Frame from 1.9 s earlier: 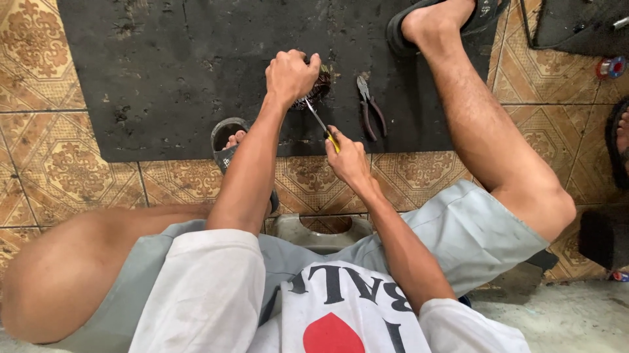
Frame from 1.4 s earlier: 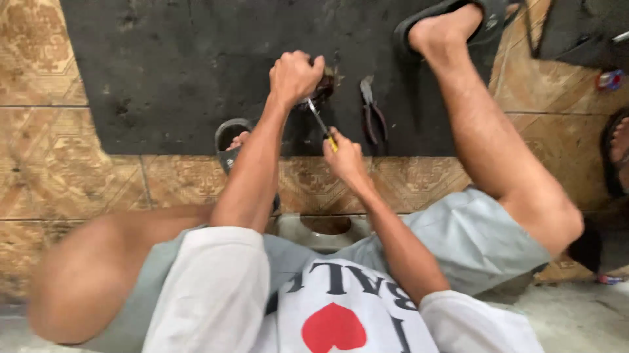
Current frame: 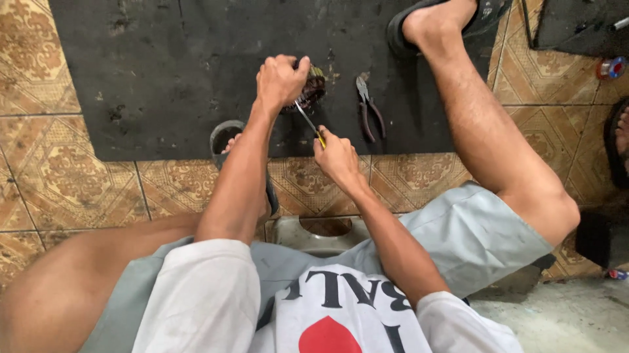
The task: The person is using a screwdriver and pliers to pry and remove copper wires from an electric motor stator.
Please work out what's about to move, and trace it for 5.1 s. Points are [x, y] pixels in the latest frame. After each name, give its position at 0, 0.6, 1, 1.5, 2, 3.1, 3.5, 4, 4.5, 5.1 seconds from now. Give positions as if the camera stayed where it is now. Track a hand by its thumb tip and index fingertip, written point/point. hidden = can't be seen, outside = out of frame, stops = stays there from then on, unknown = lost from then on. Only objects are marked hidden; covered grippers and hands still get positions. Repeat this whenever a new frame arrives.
left hand: [309, 57]/[298, 82] [309, 58]/[296, 84] [308, 58]/[296, 84] [306, 58]/[293, 79] [301, 64]/[284, 88] [303, 62]/[285, 86] [303, 65]/[285, 88] stops

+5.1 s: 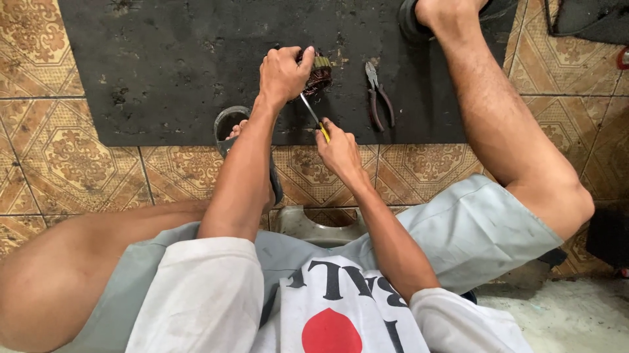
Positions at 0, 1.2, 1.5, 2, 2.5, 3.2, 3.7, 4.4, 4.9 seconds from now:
motor stator with copper windings: [309, 76] [308, 78] [309, 79] [303, 78] [292, 95] [291, 92] [291, 93] [310, 81] [309, 81]
yellow-handled screwdriver: [318, 122] [317, 121] [326, 116] [319, 126] [357, 126] [328, 112] [337, 113] [333, 152] [318, 127]
left hand: [311, 47]/[293, 73] [310, 54]/[289, 76] [315, 54]/[302, 59] [309, 49]/[300, 64] [303, 86]/[282, 58] [295, 71]/[286, 59] [297, 74]/[287, 53] [316, 38]/[296, 53] [308, 42]/[291, 74]
right hand: [319, 132]/[326, 118] [317, 130]/[324, 118] [323, 125]/[328, 114] [321, 135]/[327, 125] [360, 138]/[359, 133] [330, 115]/[330, 116] [339, 114]/[337, 117] [335, 164]/[338, 152] [319, 139]/[326, 127]

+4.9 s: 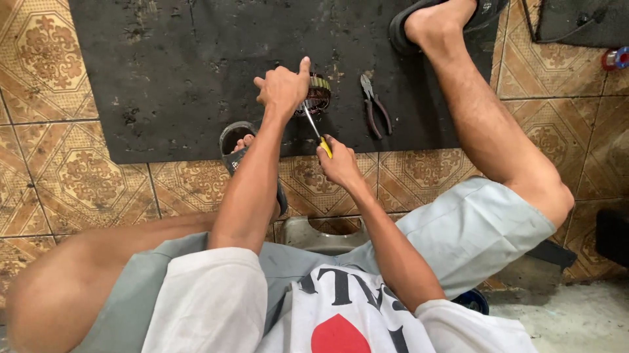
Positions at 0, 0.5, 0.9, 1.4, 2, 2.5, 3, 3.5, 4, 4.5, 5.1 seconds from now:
yellow-handled screwdriver: [318, 136] [313, 134] [321, 141] [324, 138] [317, 130] [320, 139] [333, 137] [333, 134] [329, 130] [330, 126] [340, 148]
left hand: [306, 58]/[291, 89] [303, 62]/[303, 86] [313, 64]/[307, 87] [308, 63]/[306, 87] [303, 66]/[300, 95] [300, 69]/[297, 93] [304, 57]/[303, 88] [319, 61]/[301, 67] [320, 63]/[306, 87] [321, 63]/[306, 87] [329, 68]/[308, 79]
right hand: [320, 147]/[326, 136] [316, 147]/[322, 130] [322, 152]/[327, 142] [324, 146]/[331, 133] [321, 143]/[323, 145] [321, 146]/[324, 137] [334, 146]/[338, 135] [336, 143]/[340, 133] [331, 141]/[337, 127] [332, 137]/[335, 132] [338, 149]/[345, 138]

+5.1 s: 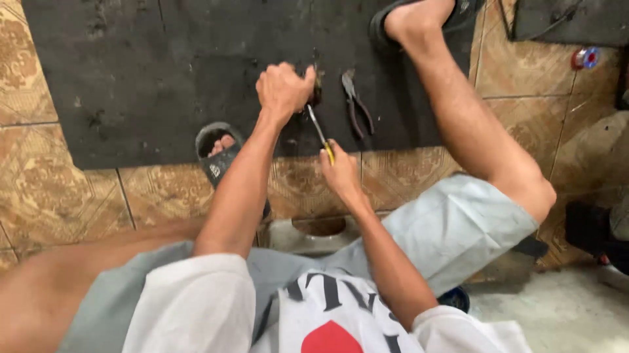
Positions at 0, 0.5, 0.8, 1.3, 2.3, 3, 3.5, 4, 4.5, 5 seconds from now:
yellow-handled screwdriver: [323, 141] [314, 124] [314, 121] [311, 119] [317, 129] [315, 129] [318, 131] [309, 132] [322, 127] [314, 131]
left hand: [312, 57]/[290, 68] [311, 56]/[293, 78] [311, 55]/[294, 79] [308, 54]/[290, 76] [304, 50]/[290, 74] [305, 50]/[288, 75] [302, 50]/[288, 74] [312, 58]/[292, 81] stops
right hand: [322, 143]/[328, 130] [315, 129]/[317, 129] [315, 124]/[317, 136] [313, 128]/[318, 131] [319, 136]/[326, 128] [318, 131]/[317, 130] [319, 139]/[325, 128] [311, 139]/[314, 134] [321, 137]/[325, 127] [314, 135]/[315, 132]

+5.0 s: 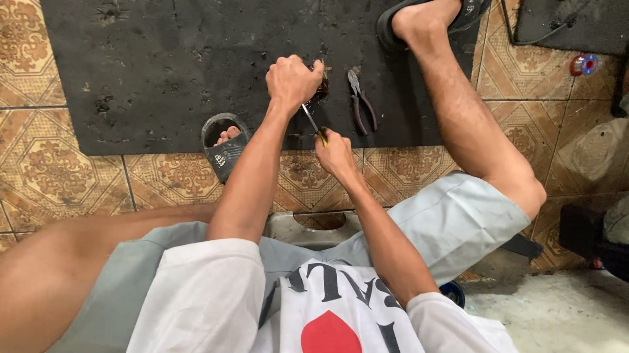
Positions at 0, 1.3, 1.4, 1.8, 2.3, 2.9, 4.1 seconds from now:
left hand: [318, 61]/[300, 84] [315, 59]/[298, 81] [315, 59]/[298, 81] [315, 59]/[299, 80] [310, 56]/[292, 75] [312, 59]/[295, 81] [315, 60]/[295, 57]
right hand: [317, 136]/[318, 134] [317, 133]/[320, 144] [318, 132]/[320, 142] [317, 132]/[321, 138] [319, 132]/[324, 127] [318, 136]/[323, 135] [325, 137]/[327, 152]

